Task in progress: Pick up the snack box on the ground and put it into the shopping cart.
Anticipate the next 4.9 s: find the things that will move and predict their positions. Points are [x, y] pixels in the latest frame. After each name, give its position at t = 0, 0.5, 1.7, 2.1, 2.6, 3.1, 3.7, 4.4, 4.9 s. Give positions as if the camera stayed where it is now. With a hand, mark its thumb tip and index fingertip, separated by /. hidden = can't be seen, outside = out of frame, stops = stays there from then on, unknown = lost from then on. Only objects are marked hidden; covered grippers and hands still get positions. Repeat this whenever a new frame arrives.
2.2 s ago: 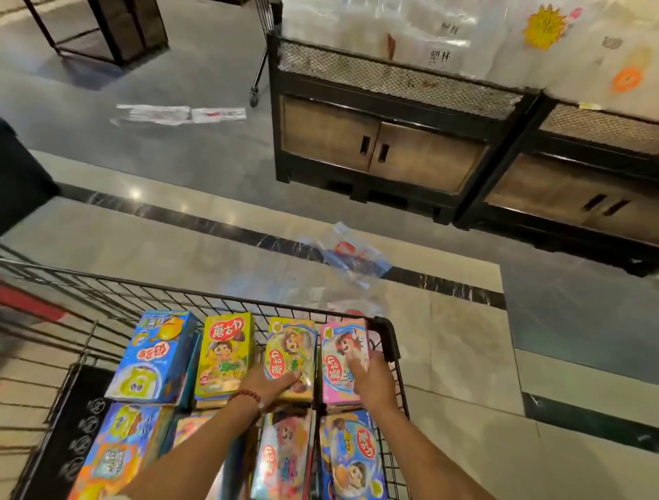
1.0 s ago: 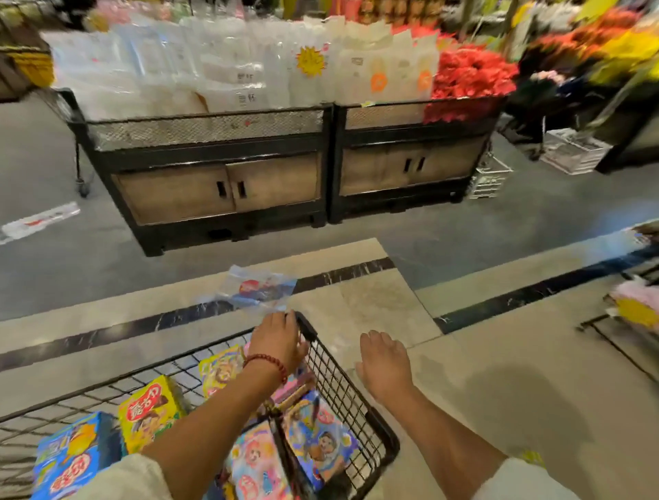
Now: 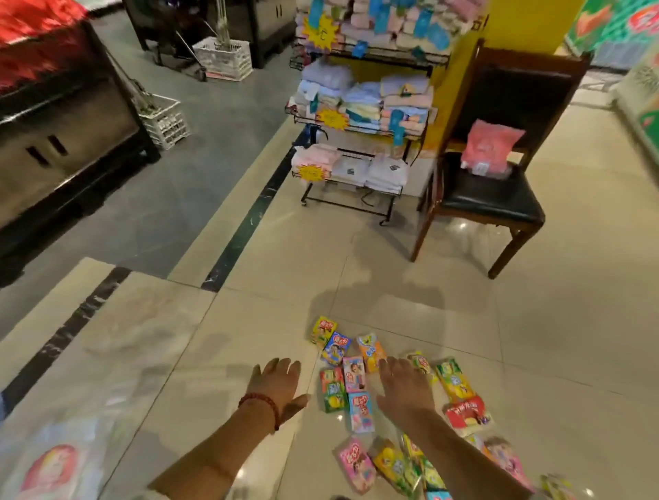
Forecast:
bright pink snack box: [356, 464] [356, 464] [357, 466] [341, 444] [350, 363] [349, 277] [238, 257] outside outside
orange and green snack box: [394, 467] [394, 467] [383, 469] [379, 448] [399, 366] [420, 285] [331, 235] outside outside
left hand: [309, 390]/[297, 356] [345, 438]/[327, 415] [365, 466]/[355, 463] [348, 439]/[342, 433] [357, 356]/[350, 350] [358, 271]/[348, 263] [248, 236]/[233, 239] outside outside
right hand: [381, 432]/[386, 387] [381, 465]/[393, 441] [382, 470]/[398, 455] [380, 443]/[396, 436] [401, 361]/[415, 359] [420, 273]/[437, 272] [328, 219]/[348, 208] outside outside

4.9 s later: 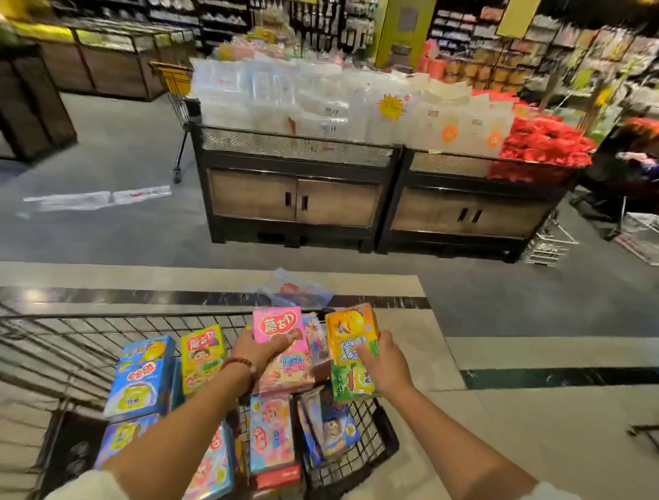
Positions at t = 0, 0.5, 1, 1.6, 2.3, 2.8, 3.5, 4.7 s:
black wire shopping cart: [185, 407] [185, 407] [185, 407] [185, 407] [185, 407] [125, 445] [144, 427] [302, 422]
bright pink snack box: [281, 348] [283, 417] [287, 421] [285, 417] [615, 402] stops
orange and green snack box: [353, 352] [337, 412] [331, 415] [331, 411] outside stops
left hand: [296, 337]/[287, 334] [299, 399]/[285, 400] [301, 407]/[272, 413] [291, 395]/[263, 392] [257, 470]/[256, 417] outside outside outside
right hand: [355, 340]/[373, 341] [334, 396]/[347, 391] [330, 402]/[343, 402] [335, 395]/[350, 388] [281, 495]/[308, 483] outside outside outside

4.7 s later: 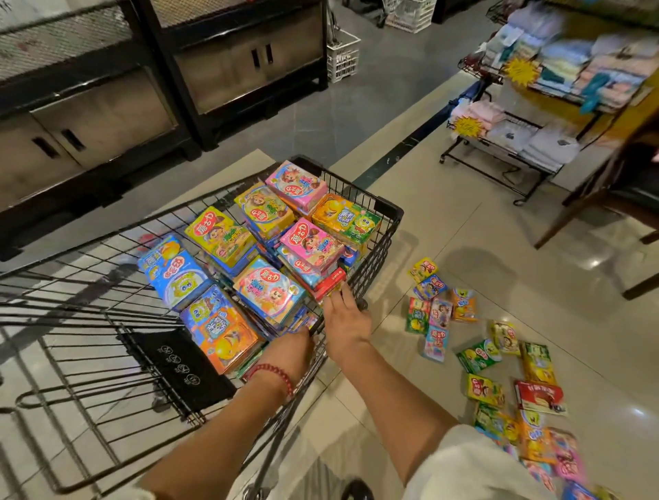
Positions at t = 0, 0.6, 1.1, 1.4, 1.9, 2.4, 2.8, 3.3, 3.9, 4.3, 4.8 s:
black wire shopping cart: [206, 309] [260, 248] [284, 202] [295, 187] [315, 168] [332, 158] [341, 151] [325, 201] stops
left hand: [311, 336]/[306, 336] [361, 259]/[350, 260] [373, 211]/[367, 213] [385, 188]/[376, 193] [405, 165]/[397, 168] [426, 150]/[416, 151] [436, 150]/[426, 148] [465, 217]/[465, 211] [421, 322]/[410, 310] [424, 326]/[407, 315] [420, 318]/[406, 313]
right hand: [332, 337]/[331, 289] [373, 270]/[376, 231] [389, 215]/[395, 185] [397, 198]/[402, 171] [414, 179]/[421, 148] [434, 163]/[439, 134] [445, 159]/[445, 130] [493, 247]/[502, 222] [435, 332]/[447, 333] [426, 343]/[442, 347] [433, 330]/[438, 338]

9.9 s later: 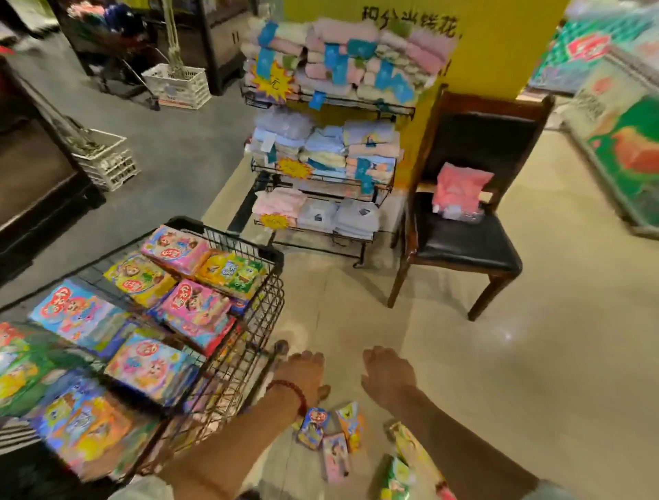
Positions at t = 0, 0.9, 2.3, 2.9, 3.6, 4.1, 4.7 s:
dark blue snack box: [313, 427] [313, 427] [317, 427] [331, 366] [259, 298] [107, 321] [54, 403]
light pink snack box with oval picture: [336, 457] [336, 457] [350, 441] [380, 379] [326, 288] [167, 282] [118, 331]
left hand: [329, 386]/[318, 358] [320, 446]/[309, 430] [327, 438]/[311, 433] [347, 387]/[335, 375] [274, 328]/[259, 311] [118, 337]/[100, 337] [76, 401]/[61, 408]
right hand: [365, 370]/[366, 356] [346, 446]/[352, 431] [352, 435]/[360, 434] [386, 370]/[390, 371] [329, 278]/[334, 277] [150, 272]/[168, 263] [97, 319]/[110, 314]

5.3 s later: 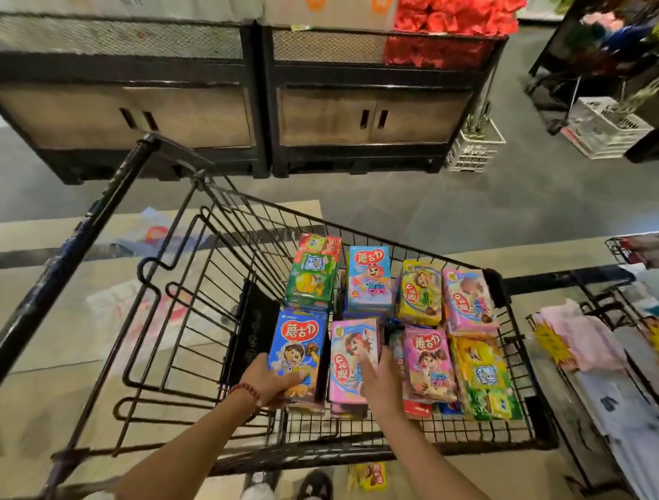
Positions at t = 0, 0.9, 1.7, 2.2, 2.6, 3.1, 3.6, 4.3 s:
dark blue snack box: [297, 353] [303, 343] [307, 321] [307, 321] hidden hidden hidden hidden
light pink snack box with oval picture: [353, 360] [356, 357] [346, 346] stops
left hand: [309, 374]/[285, 366] [314, 354]/[286, 348] [474, 457]/[499, 423] outside outside outside outside/[383, 471] [360, 499]/[359, 471]
right hand: [358, 347]/[368, 346] [367, 345]/[388, 341] outside outside outside outside outside outside

